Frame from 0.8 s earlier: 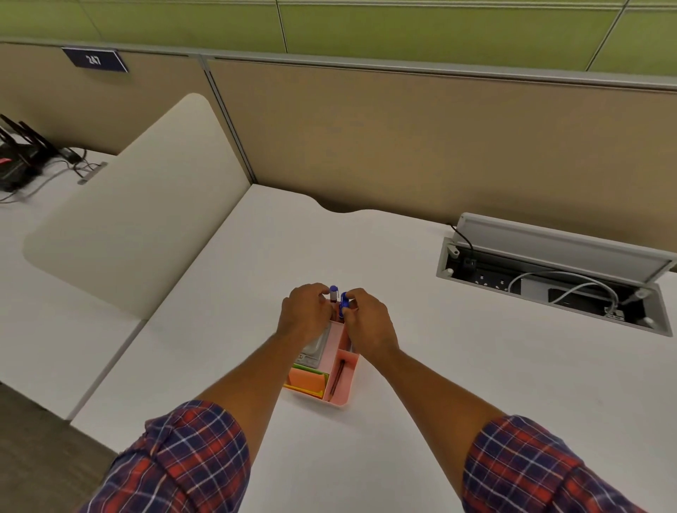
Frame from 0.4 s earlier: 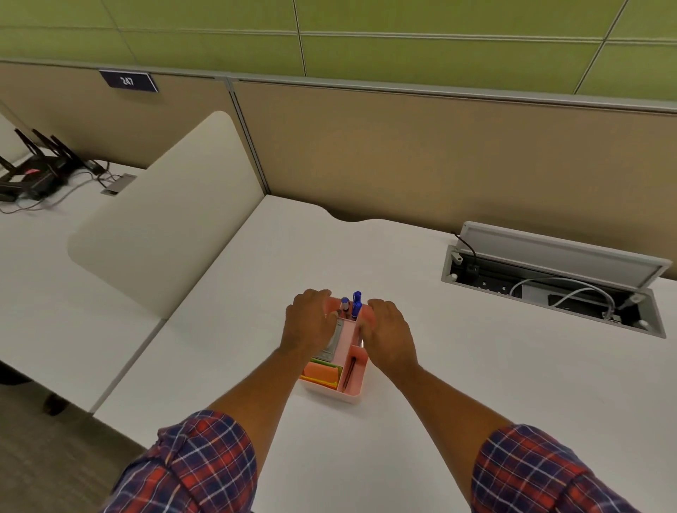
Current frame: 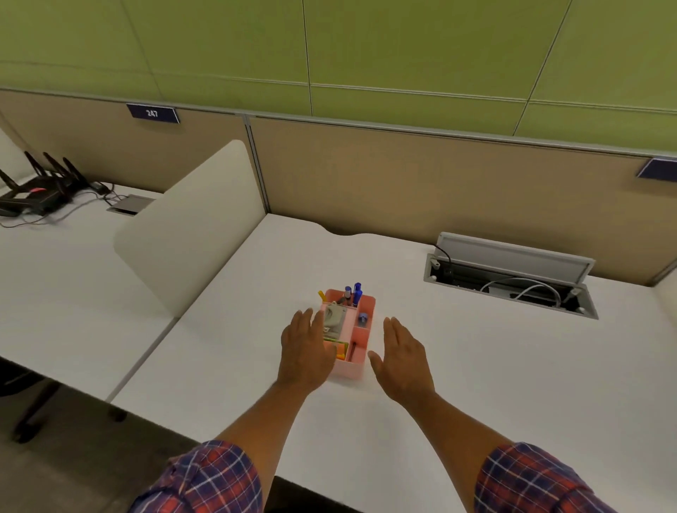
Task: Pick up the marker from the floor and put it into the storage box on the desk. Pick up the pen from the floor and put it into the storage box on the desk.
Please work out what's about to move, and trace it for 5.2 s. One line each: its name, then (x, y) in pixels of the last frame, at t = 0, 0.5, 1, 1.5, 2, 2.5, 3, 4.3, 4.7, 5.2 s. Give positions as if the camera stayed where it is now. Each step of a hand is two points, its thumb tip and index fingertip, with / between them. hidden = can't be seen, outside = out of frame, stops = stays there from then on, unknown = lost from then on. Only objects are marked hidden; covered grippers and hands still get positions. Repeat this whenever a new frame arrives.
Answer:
dark slim pen: hidden hidden outside outside outside outside outside outside outside (409, 485)
silver-grey slim pen: hidden hidden outside outside outside outside outside outside outside (419, 499)
left hand: (334, 345)/(319, 315) (346, 467)/(324, 414) outside outside outside outside outside outside outside (399, 466)/(407, 464)
right hand: (371, 356)/(391, 325) (388, 490)/(412, 441) outside outside outside outside outside outside outside (407, 439)/(406, 441)

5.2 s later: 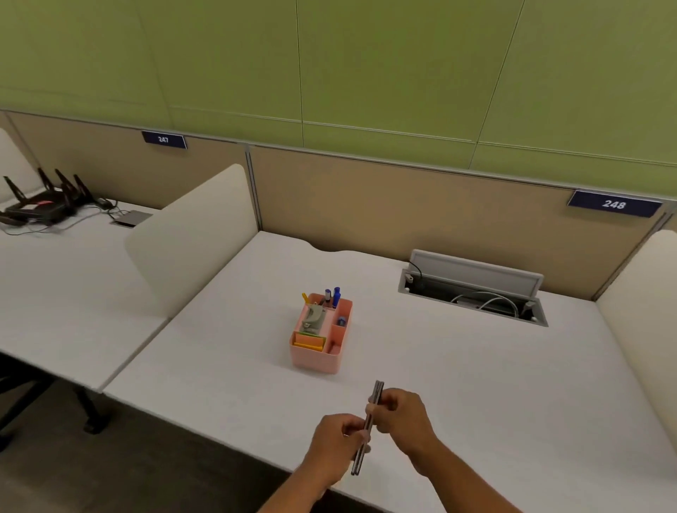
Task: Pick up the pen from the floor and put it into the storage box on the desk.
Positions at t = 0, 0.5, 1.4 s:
dark slim pen: (366, 427) (339, 299) hidden
silver-grey slim pen: (370, 428) (342, 301) hidden
left hand: (362, 427)/(369, 425) (305, 323)/(306, 317) (295, 343)/(286, 327)
right hand: (369, 402)/(368, 403) (344, 292)/(344, 292) (344, 323)/(349, 322)

